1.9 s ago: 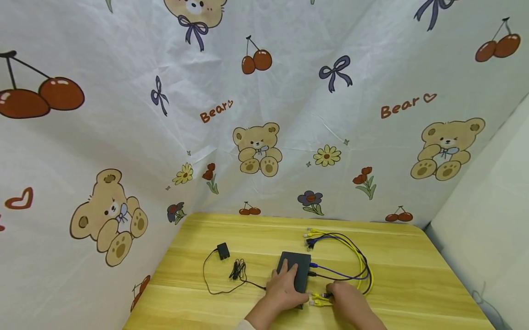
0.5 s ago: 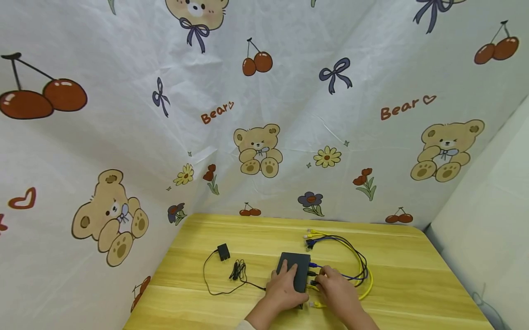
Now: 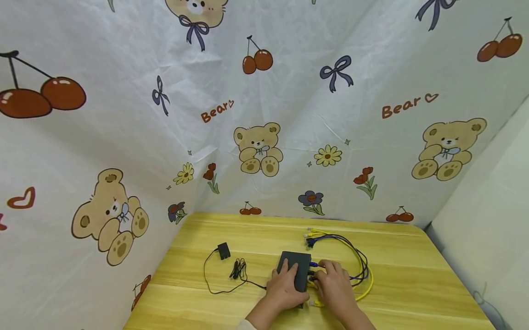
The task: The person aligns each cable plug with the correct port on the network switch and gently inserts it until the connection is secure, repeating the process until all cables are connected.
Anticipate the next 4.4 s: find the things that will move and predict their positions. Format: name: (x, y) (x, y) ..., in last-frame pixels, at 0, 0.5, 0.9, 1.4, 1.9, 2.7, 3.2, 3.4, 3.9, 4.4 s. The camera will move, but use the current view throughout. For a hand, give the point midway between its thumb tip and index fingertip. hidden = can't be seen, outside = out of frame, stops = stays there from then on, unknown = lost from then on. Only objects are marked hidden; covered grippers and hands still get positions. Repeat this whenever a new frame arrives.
right hand: (319, 284) (318, 286) (318, 284) (318, 284) (318, 283) (316, 285) (314, 286) (314, 285) (314, 283) (314, 300)

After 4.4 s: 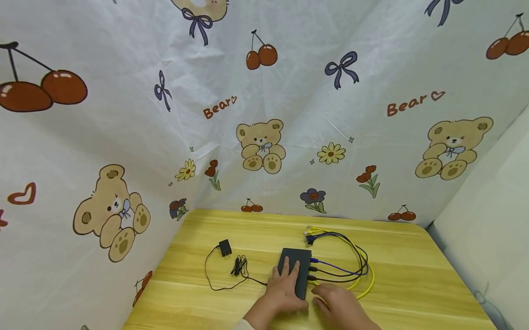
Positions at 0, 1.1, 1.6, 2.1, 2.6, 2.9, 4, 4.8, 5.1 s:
right hand: (316, 298) (324, 302) (322, 307) (321, 291) (320, 294) (317, 294) (313, 294) (317, 299) (321, 309)

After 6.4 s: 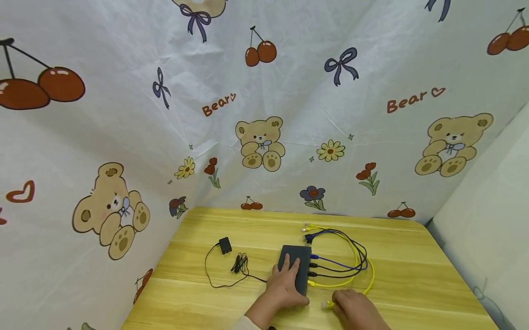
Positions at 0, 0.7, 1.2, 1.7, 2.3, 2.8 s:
right hand: (336, 310) (322, 298) stops

